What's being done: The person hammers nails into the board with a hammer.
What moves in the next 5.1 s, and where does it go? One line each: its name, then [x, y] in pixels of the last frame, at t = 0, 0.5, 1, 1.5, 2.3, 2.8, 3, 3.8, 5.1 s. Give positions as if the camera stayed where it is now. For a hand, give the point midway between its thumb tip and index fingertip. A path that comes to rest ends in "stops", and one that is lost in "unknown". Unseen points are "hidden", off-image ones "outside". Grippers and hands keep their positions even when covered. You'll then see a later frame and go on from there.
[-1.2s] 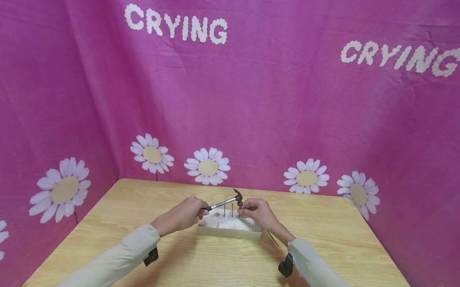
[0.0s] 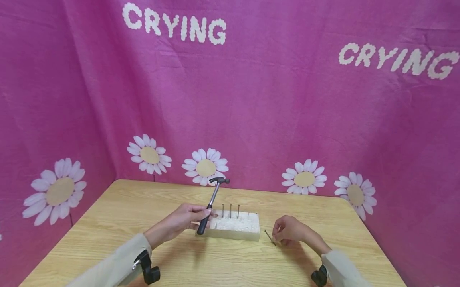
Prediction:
small claw hammer: [213, 199] [211, 190] [212, 194] [212, 196] [210, 187] [208, 185] [209, 186] [216, 188] [226, 184]
metal nail: [270, 238] [270, 236] [270, 231] [268, 227] [258, 210] [249, 205] [247, 208] [243, 212] [244, 213]
left hand: [216, 208] [215, 203] [215, 206] [214, 209] [209, 202] [207, 199] [207, 200] [210, 202] [218, 197]
right hand: [275, 233] [276, 237] [274, 232] [271, 227] [259, 207] [250, 203] [248, 205] [245, 208] [245, 209]

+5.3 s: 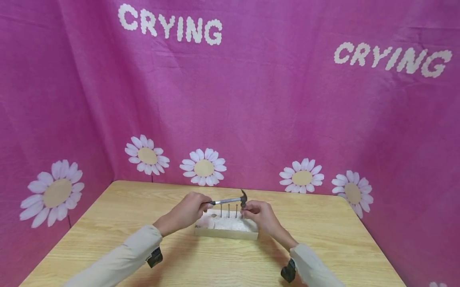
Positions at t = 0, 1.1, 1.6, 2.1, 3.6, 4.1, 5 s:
small claw hammer: [226, 201] [225, 182] [226, 194] [226, 202] [225, 194] [212, 194] [211, 195]
left hand: [216, 202] [217, 198] [215, 201] [215, 204] [216, 201] [203, 201] [201, 203]
right hand: [244, 209] [244, 209] [244, 209] [244, 209] [243, 207] [233, 204] [231, 206]

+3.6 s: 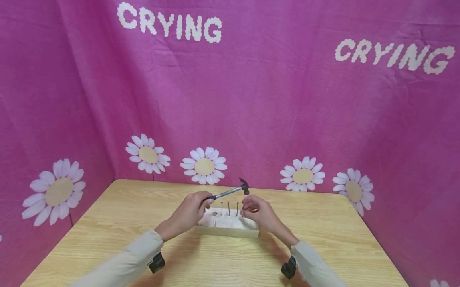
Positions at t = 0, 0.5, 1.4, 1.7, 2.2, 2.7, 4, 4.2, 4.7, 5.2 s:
small claw hammer: [226, 193] [212, 193] [211, 193] [210, 184] [212, 191] [212, 202] [210, 200] [209, 192] [188, 199] [186, 209]
left hand: [216, 200] [204, 200] [202, 201] [202, 197] [202, 200] [202, 204] [202, 204] [201, 202] [190, 207] [189, 216]
right hand: [244, 205] [234, 202] [231, 205] [231, 204] [231, 205] [232, 206] [232, 207] [233, 207] [232, 206] [237, 203]

